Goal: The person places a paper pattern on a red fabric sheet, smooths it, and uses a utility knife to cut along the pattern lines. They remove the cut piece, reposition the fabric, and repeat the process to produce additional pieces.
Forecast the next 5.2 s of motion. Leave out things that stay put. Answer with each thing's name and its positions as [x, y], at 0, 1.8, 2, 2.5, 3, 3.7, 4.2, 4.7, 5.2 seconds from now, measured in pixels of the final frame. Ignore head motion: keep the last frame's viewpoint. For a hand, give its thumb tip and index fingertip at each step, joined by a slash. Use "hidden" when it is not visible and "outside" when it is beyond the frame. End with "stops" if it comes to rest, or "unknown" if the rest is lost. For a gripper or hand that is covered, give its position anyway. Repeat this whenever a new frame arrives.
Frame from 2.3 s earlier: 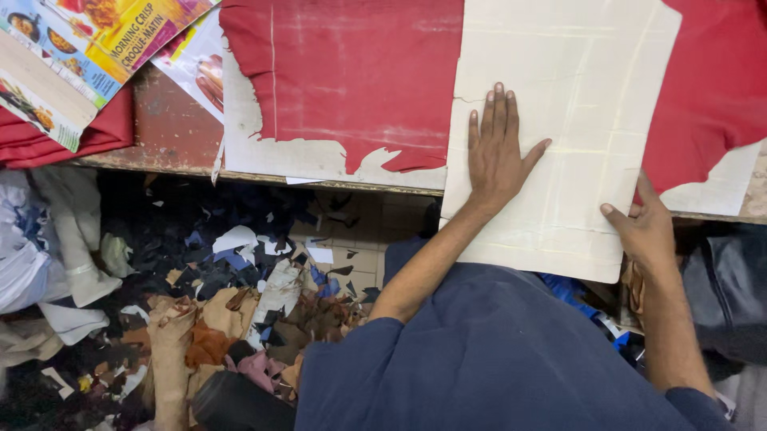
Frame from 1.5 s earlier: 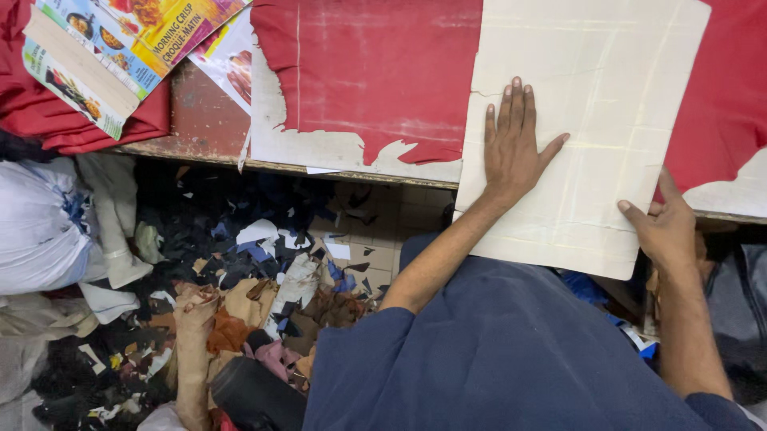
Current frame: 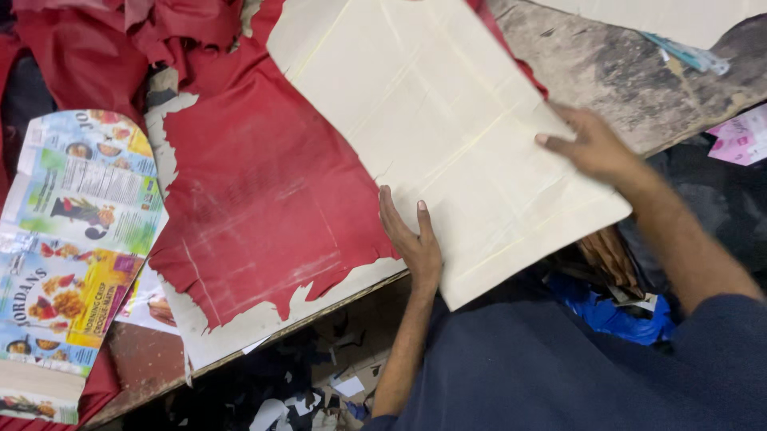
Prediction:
cream cardboard pattern: [449, 132] outside stops
teal utility knife: [683, 53] [681, 66] [658, 74] [650, 90] [655, 88] [665, 83] [667, 81] stops
left hand: [421, 208]/[386, 192] [314, 282]/[316, 291] [322, 285]/[308, 300] [316, 294]/[312, 303] [319, 300]/[315, 308] [320, 309]/[310, 312] [322, 305]/[313, 310] stops
right hand: [540, 142]/[540, 113] [687, 78]/[702, 76] [679, 87]/[677, 71] [652, 102]/[661, 85] [656, 97]/[663, 82] [664, 91]/[670, 77] stops

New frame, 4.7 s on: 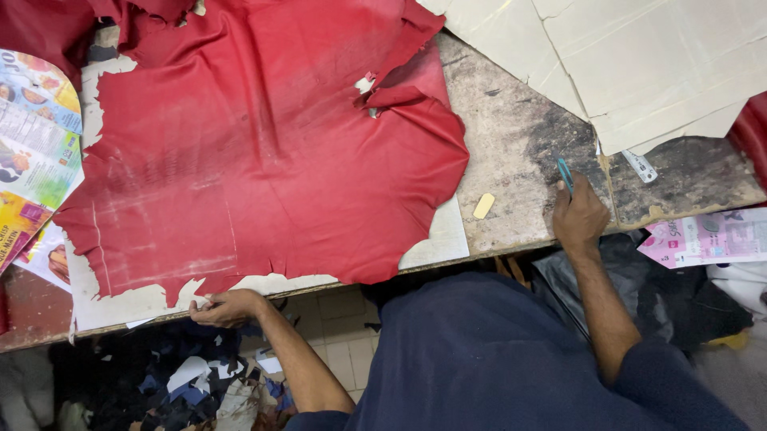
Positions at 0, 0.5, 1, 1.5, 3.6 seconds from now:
teal utility knife: [566, 176] [567, 175] [569, 175] [577, 176] [222, 262]
colourful cereal-box pattern: [34, 150] [34, 150] [34, 150] [34, 150] [14, 158]
left hand: [203, 299]/[189, 303] [205, 300]/[194, 301] [208, 299]/[194, 300] [208, 297]/[195, 300] outside
right hand: [562, 184]/[572, 172] [563, 182]/[572, 172] [565, 180]/[575, 171] [566, 181]/[575, 174] [220, 251]/[216, 244]

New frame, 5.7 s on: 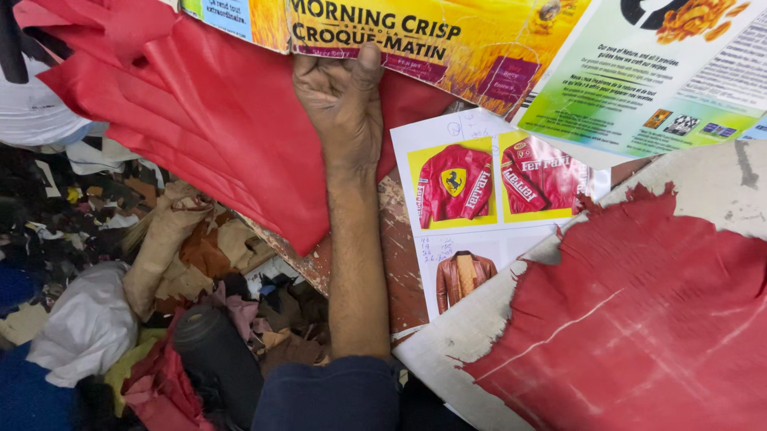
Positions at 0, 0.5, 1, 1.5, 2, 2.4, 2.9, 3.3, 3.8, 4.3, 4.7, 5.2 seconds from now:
colourful cereal-box pattern: [527, 54] [556, 75] [564, 81] [609, 107] [384, 107] stops
left hand: [369, 55]/[343, 34] [379, 46]/[359, 33] [383, 45]/[360, 29] [390, 42]/[287, 14] [418, 196]/[397, 158] [415, 197]/[427, 169] [416, 194]/[429, 167] [417, 194]/[430, 168] [419, 192]/[430, 171] [428, 270]/[389, 249] [487, 367]/[468, 356] [492, 388]/[474, 386]

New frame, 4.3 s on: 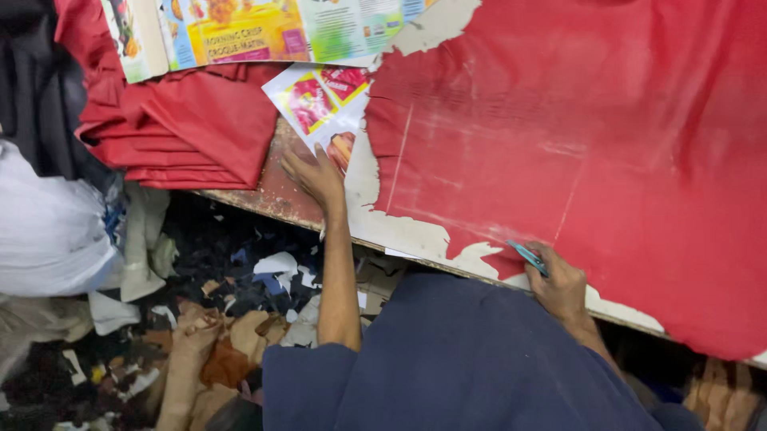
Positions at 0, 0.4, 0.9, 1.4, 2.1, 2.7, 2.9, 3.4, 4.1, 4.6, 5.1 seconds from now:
teal utility knife: [530, 257] [654, 304] [666, 304] [667, 309] [672, 309] [530, 245] [521, 244] [522, 246] [478, 256] [404, 220] [400, 222]
left hand: [320, 144]/[291, 139] [386, 187]/[371, 186] [389, 190]/[378, 195] [388, 191]/[376, 194] [386, 194]/[374, 187] [379, 208]/[374, 205] [379, 209]/[376, 206] [380, 205]/[376, 202] [376, 211]/[370, 204] [374, 212]/[369, 205] [371, 215]/[368, 205]
right hand: [531, 260]/[534, 245] [643, 306]/[663, 288] [658, 305]/[676, 293] [658, 307]/[677, 296] [658, 315]/[673, 307] [530, 251]/[532, 246] [516, 246]/[523, 241] [517, 245]/[526, 240] [479, 256]/[474, 243] [410, 226]/[403, 217] [408, 230]/[399, 219]

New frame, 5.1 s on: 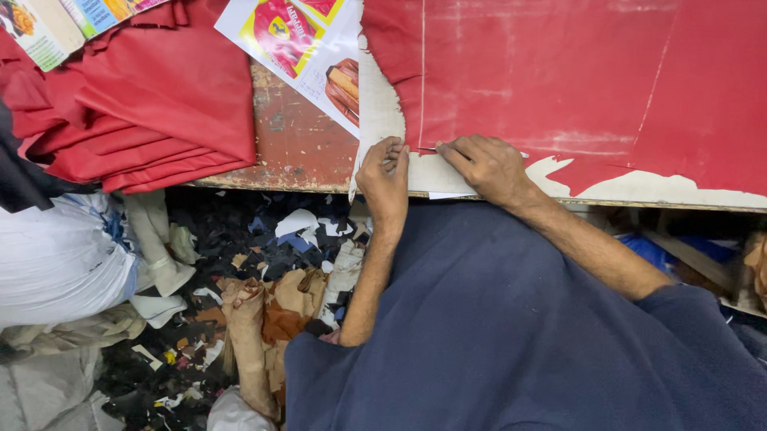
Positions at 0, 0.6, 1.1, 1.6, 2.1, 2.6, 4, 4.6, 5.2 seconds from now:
teal utility knife: [443, 148] [505, 135] [542, 85] [570, 96] [766, 136] outside outside outside outside
left hand: [404, 149]/[398, 138] [405, 148]/[398, 138] [406, 145]/[398, 136] [409, 140]/[400, 133] [393, 133]/[389, 130] [396, 132]/[393, 129] [438, 131]/[417, 131] outside outside
right hand: [454, 156]/[442, 145] [497, 140]/[502, 130] [558, 108]/[535, 126] [583, 119]/[564, 140] outside/[737, 171] outside outside outside outside

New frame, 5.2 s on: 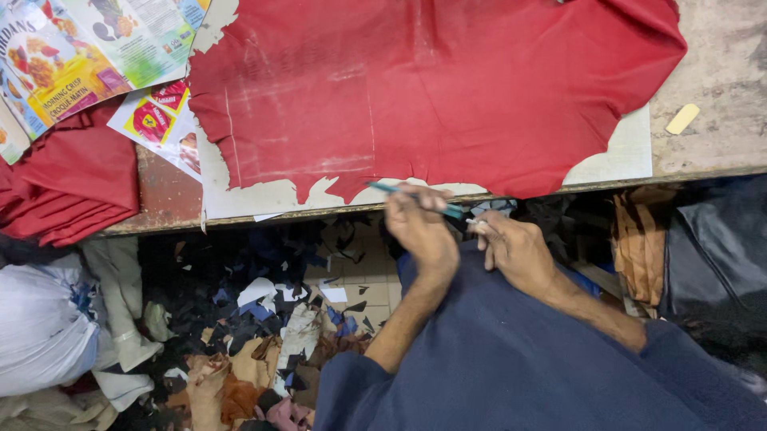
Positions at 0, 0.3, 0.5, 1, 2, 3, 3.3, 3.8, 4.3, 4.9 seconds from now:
teal utility knife: [417, 199] [423, 174] [472, 197] [494, 201] [502, 206] [509, 214] [508, 215] [499, 214] [476, 218] [456, 199]
small white knife end cap: [475, 223] [523, 201] [541, 173] [518, 185] [516, 189] [525, 199] [522, 198] [562, 184] [519, 204] [510, 216]
left hand: [387, 195]/[403, 192] [415, 187]/[430, 183] [467, 203]/[478, 197] [489, 211]/[500, 194] [497, 218]/[505, 196] [503, 223]/[516, 225] [502, 224]/[515, 225] [499, 224]/[512, 226] [477, 199]/[488, 195] [435, 189]/[435, 179]
right hand: [485, 226]/[477, 226] [523, 193]/[512, 197] [540, 173]/[533, 175] [533, 178]/[535, 177] [532, 184]/[531, 183] [532, 183]/[523, 210] [531, 182]/[518, 213] [577, 167]/[564, 199] [530, 201]/[529, 200] [519, 220]/[514, 210]

